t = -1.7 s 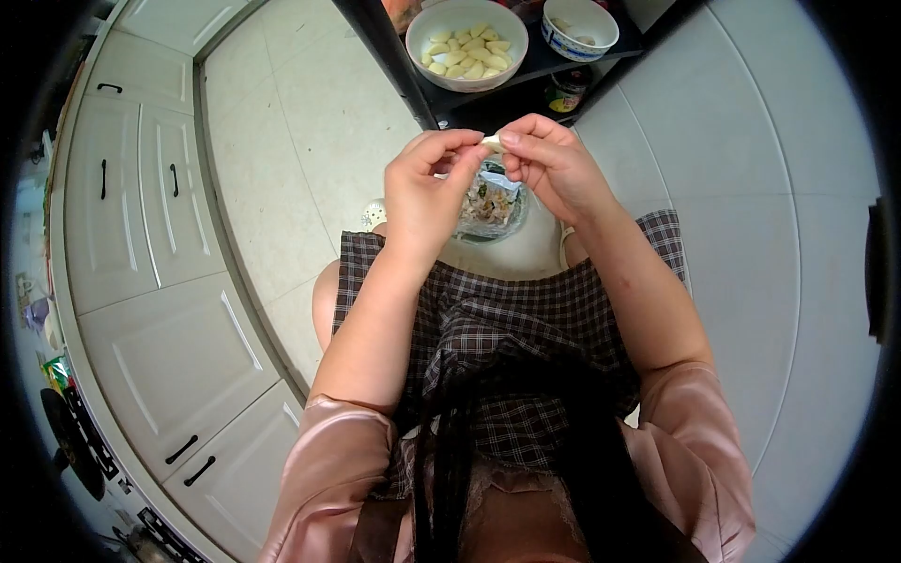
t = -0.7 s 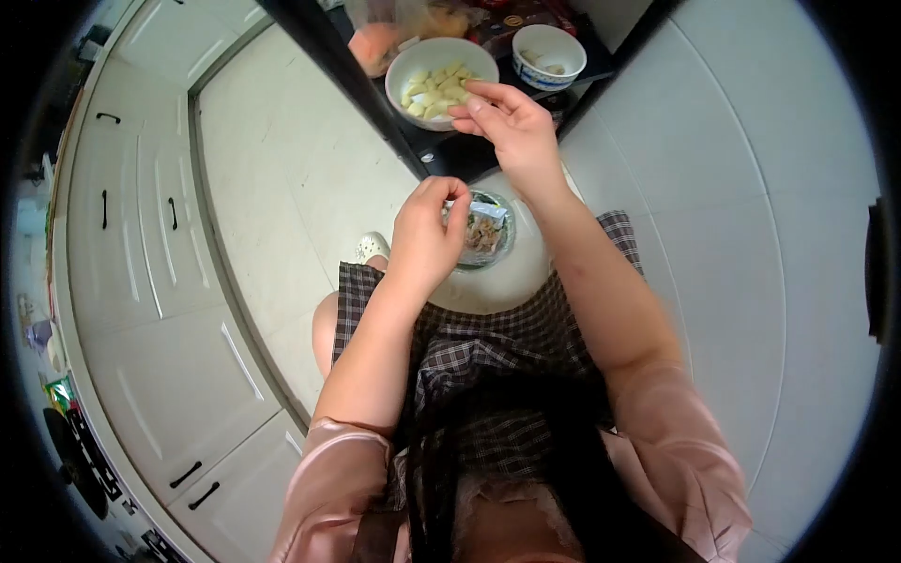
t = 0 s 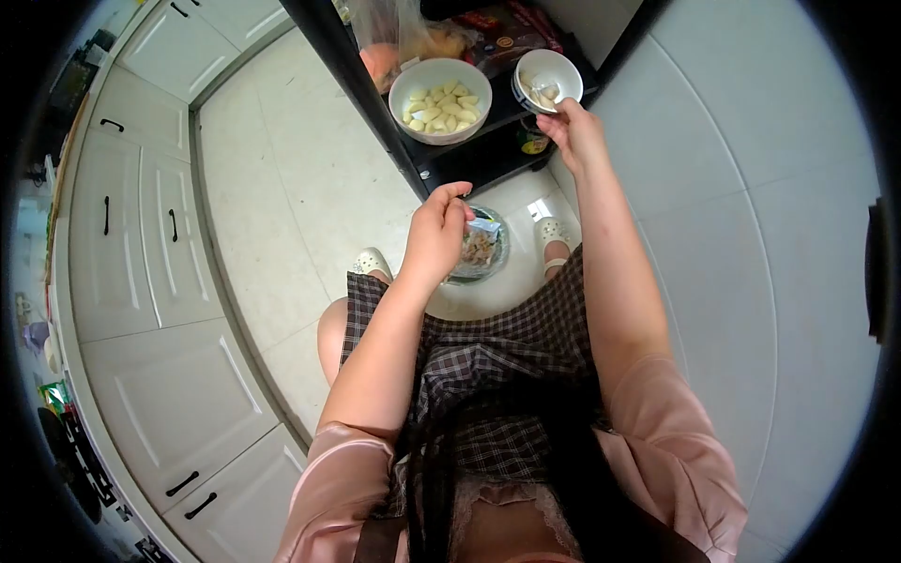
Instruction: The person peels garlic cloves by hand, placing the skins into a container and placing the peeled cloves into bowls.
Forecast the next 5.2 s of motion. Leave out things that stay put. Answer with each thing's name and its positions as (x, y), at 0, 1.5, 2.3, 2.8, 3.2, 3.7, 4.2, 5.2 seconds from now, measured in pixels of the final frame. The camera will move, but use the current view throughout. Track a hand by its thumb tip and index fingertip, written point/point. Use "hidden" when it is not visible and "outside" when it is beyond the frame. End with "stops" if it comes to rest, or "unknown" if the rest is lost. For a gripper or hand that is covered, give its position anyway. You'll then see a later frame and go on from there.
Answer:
handful of unpeeled garlic cloves: (542, 91) (436, 190) (452, 206) (427, 207) (422, 209) (424, 211) stops
garlic clove: hidden hidden (455, 185) (464, 188) (475, 183) (472, 188) (463, 195) (464, 196)
left hand: (459, 200)/(467, 193) (411, 168)/(434, 159) (436, 170)/(461, 166) (455, 182)/(460, 184) (459, 187)/(459, 188) (458, 192)/(464, 194) (456, 200)/(459, 203) (459, 204)/(461, 206)
right hand: (558, 102)/(550, 104) (550, 113)/(553, 101) (511, 134)/(514, 136) (470, 197)/(468, 179) (476, 194)/(475, 175) (481, 196)/(474, 179) (477, 204)/(472, 191) (477, 207)/(475, 195)

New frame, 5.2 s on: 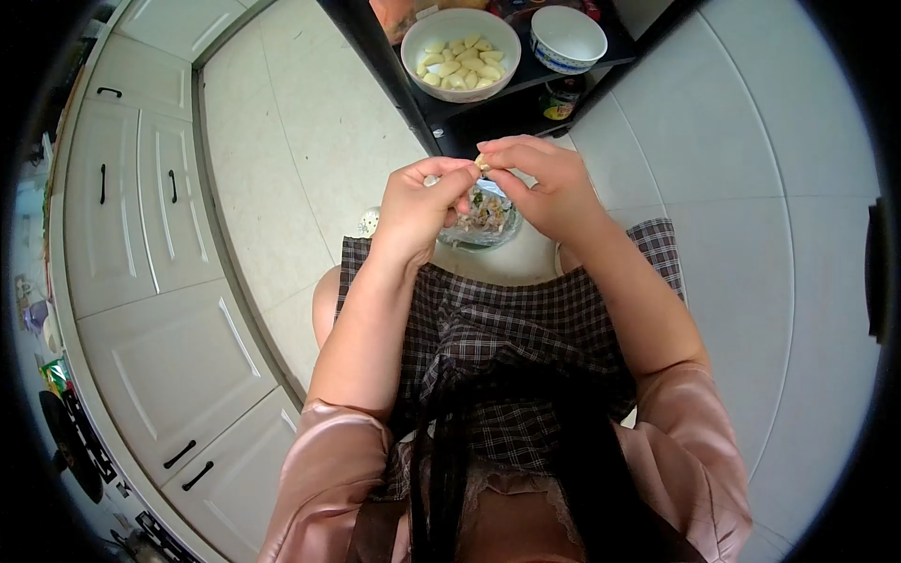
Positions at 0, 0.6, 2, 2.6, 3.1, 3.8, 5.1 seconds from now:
left hand: (475, 169)/(477, 171) (473, 173)/(475, 171) (470, 169)/(472, 167) (455, 165)/(460, 166) (475, 165)/(477, 164) (452, 161)/(452, 159) (471, 171)/(463, 170)
right hand: (496, 175)/(494, 161) (496, 156)/(491, 149) (492, 166)/(483, 152) (503, 151)/(490, 135) (496, 158)/(483, 139) (491, 172)/(474, 158) (488, 172)/(484, 158)

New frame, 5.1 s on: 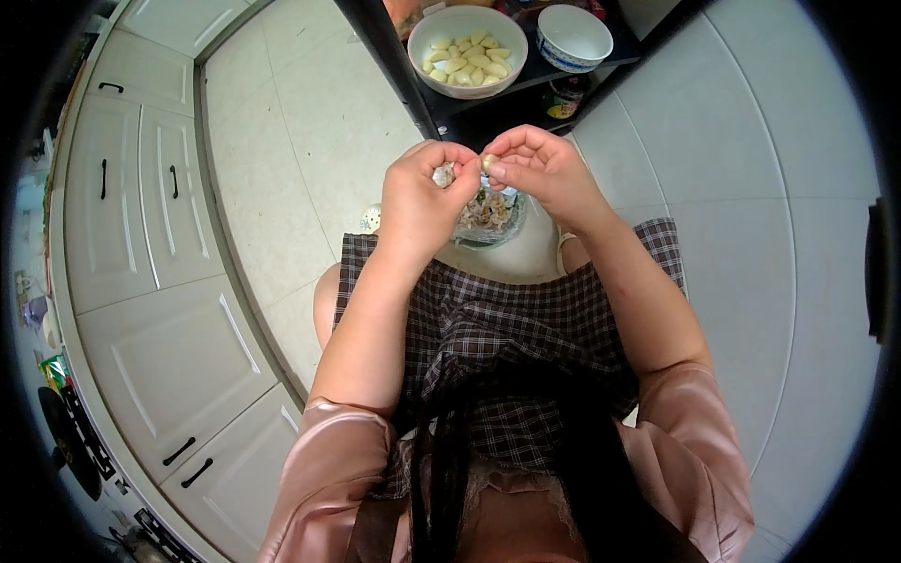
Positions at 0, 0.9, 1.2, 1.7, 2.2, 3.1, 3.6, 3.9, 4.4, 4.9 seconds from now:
handful of unpeeled garlic cloves: (443, 175) (449, 179) (443, 176) (448, 177) (436, 174) (452, 171) (468, 183) (464, 184) (431, 175) (436, 179)
garlic clove: (490, 163) (490, 164) (485, 163) (490, 154) (502, 139) (518, 163) (526, 177) (531, 174) stops
garlic clove: hidden hidden hidden hidden hidden hidden hidden (475, 163) (492, 152) (494, 168)
left hand: (477, 167)/(469, 165) (479, 173)/(475, 168) (471, 167)/(466, 164) (476, 165)/(470, 163) (460, 167)/(455, 165) (487, 159)/(490, 155) (457, 134)/(494, 151) (463, 144)/(487, 153) (477, 158)/(478, 159) (482, 172)/(485, 175)
right hand: (494, 167)/(491, 154) (490, 174)/(488, 160) (491, 171)/(486, 154) (494, 160)/(483, 144) (517, 133)/(500, 128) (493, 166)/(484, 164) (482, 185)/(472, 171) (489, 169)/(476, 155) (492, 168)/(501, 151) (497, 182)/(506, 167)

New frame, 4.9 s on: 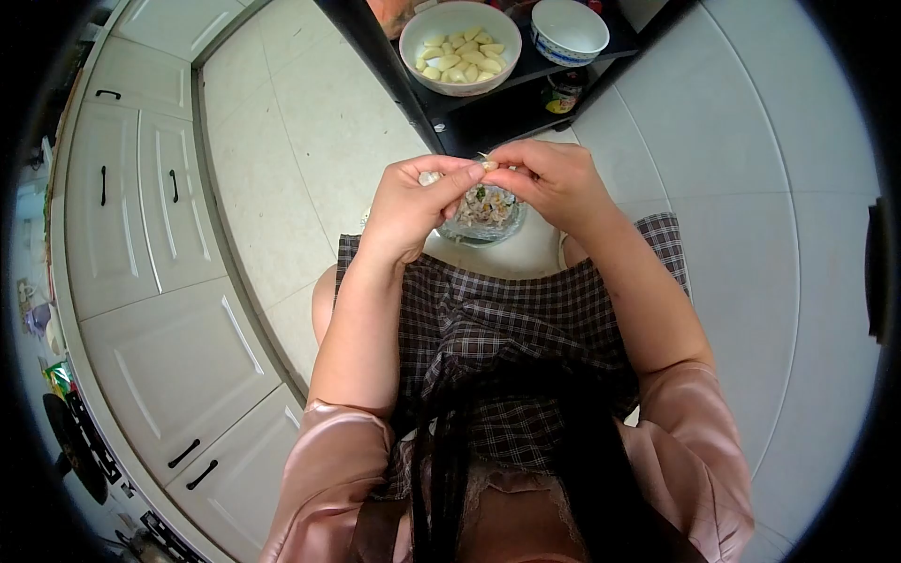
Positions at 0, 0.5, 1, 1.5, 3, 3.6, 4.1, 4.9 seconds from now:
garlic clove: (489, 165) (479, 168) (484, 173) (477, 173) (478, 159) (484, 147) (478, 151) (505, 138)
left hand: (476, 169)/(479, 173) (467, 169)/(470, 172) (473, 177)/(473, 179) (463, 175)/(467, 177) (467, 165)/(466, 165) (471, 163)/(472, 163) (461, 161)/(463, 162) (462, 165)/(465, 167)
right hand: (491, 180)/(500, 163) (479, 183)/(491, 166) (484, 188)/(500, 176) (478, 190)/(491, 176) (488, 171)/(478, 152) (491, 158)/(485, 136) (489, 155)/(481, 138) (515, 123)/(491, 140)

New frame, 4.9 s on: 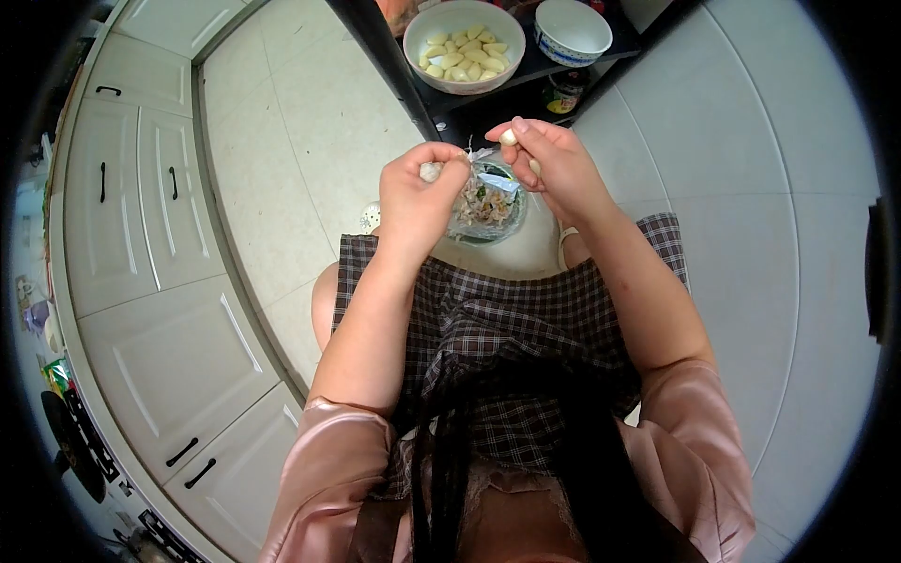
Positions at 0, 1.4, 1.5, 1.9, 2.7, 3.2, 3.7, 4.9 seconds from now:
handful of unpeeled garlic cloves: (431, 172) (431, 172) (430, 169) (448, 177) (435, 172) (433, 175) (431, 172) (464, 181)
garlic clove: (508, 137) (479, 155) (479, 153) (483, 140) (485, 154) (483, 163) (480, 161) hidden
left hand: (465, 163)/(467, 165) (464, 163)/(466, 163) (465, 163)/(467, 163) (479, 175)/(477, 177) (482, 158)/(480, 165) (478, 170)/(480, 171) (471, 168)/(472, 171) (463, 140)/(485, 161)
right hand: (519, 122)/(493, 139) (484, 167)/(478, 148) (485, 167)/(477, 146) (495, 146)/(481, 135) (496, 162)/(486, 148) stops

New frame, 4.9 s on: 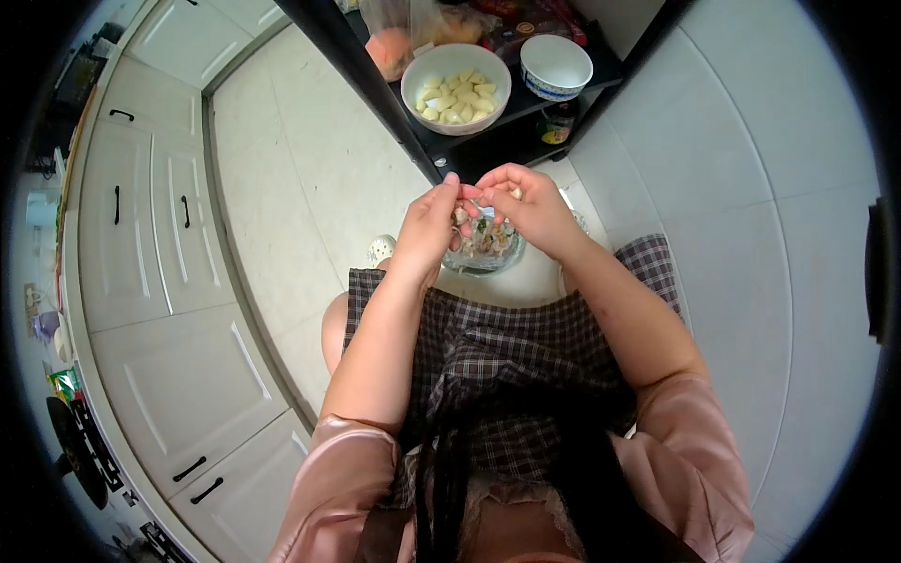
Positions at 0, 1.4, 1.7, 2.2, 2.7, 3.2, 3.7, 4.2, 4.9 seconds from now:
handful of unpeeled garlic cloves: (459, 215) (429, 206) (430, 207) (438, 213) (437, 206) (427, 205) (443, 214) (437, 210) (422, 204)
garlic clove: hidden (475, 185) (480, 184) (477, 195) (479, 187) (493, 178) (482, 189) (484, 187) (475, 188)
left hand: (457, 178)/(478, 197) (460, 186)/(467, 191) (471, 191)/(471, 190) (470, 203)/(473, 202) (466, 195)/(469, 195) (460, 186)/(462, 191) (473, 200)/(471, 195) (468, 197)/(465, 194) (453, 194)/(453, 195)
right hand: (491, 195)/(480, 190) (484, 204)/(477, 179) (485, 198)/(482, 178) (486, 206)/(481, 187) (481, 203)/(479, 183) (498, 184)/(489, 170) (489, 202)/(483, 182) stops

